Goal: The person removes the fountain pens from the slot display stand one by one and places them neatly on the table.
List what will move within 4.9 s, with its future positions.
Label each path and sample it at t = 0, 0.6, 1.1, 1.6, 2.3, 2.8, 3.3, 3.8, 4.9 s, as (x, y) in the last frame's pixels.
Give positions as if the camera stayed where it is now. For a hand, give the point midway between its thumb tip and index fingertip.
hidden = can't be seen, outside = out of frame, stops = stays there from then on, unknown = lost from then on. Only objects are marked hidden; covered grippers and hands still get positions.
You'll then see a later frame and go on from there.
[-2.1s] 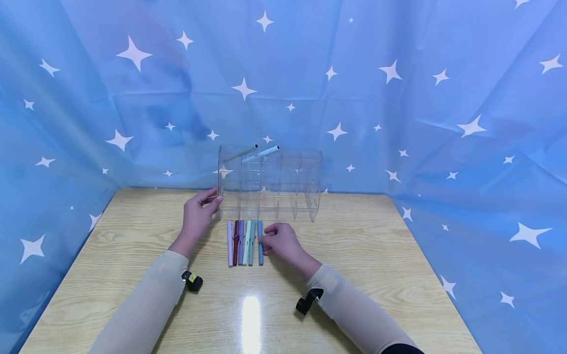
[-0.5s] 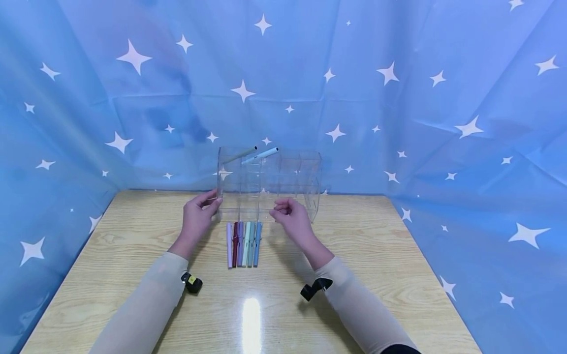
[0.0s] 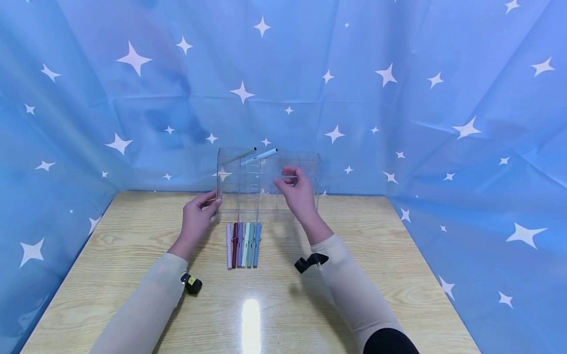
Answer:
light blue fountain pen: (260, 156) (260, 156) (260, 157) (259, 156) (257, 156) (263, 152) (280, 148) (283, 160) (276, 196)
right hand: (285, 174) (279, 156) (271, 157) (266, 157) (263, 155) (269, 151) (286, 144) (287, 153) (280, 192)

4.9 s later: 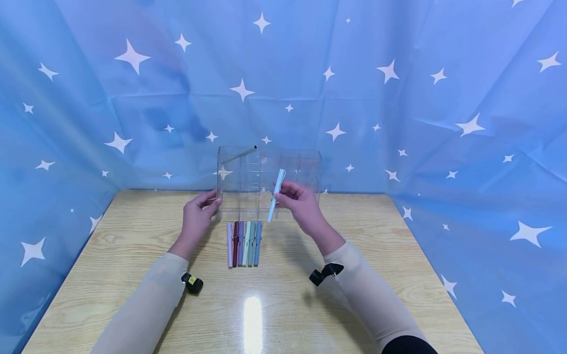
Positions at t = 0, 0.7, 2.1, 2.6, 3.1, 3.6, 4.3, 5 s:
light blue fountain pen: (276, 195) (274, 218) (266, 242) stops
right hand: (281, 191) (280, 213) (271, 237) stops

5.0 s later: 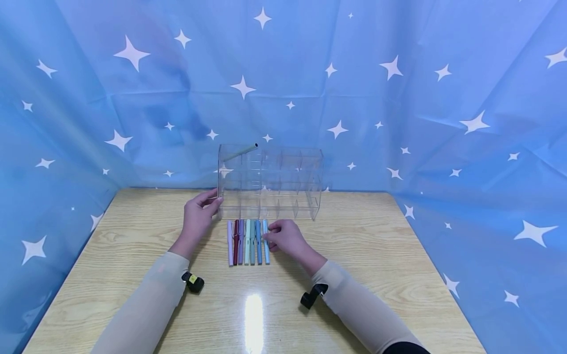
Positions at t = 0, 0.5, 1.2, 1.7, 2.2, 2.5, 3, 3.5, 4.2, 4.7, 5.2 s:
gray-green fountain pen: (240, 152) (240, 152) (240, 152) (240, 152) (240, 152) (240, 152) (240, 153) (238, 152) (241, 147) (258, 141) (265, 158)
right hand: (272, 233) (273, 232) (277, 212) (268, 174) (257, 152) (254, 149) (248, 150) (242, 150) (245, 145) (262, 139) (269, 155)

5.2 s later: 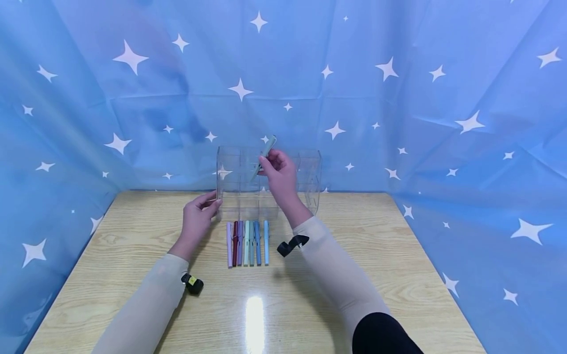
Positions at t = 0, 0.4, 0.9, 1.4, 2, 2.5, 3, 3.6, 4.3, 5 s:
gray-green fountain pen: (263, 159) (266, 176) (273, 192) (273, 203) (273, 218) (272, 226) (273, 236) (273, 241) stops
right hand: (267, 157) (270, 172) (277, 187) (277, 200) (279, 214) (277, 224) (277, 231) (277, 237) stops

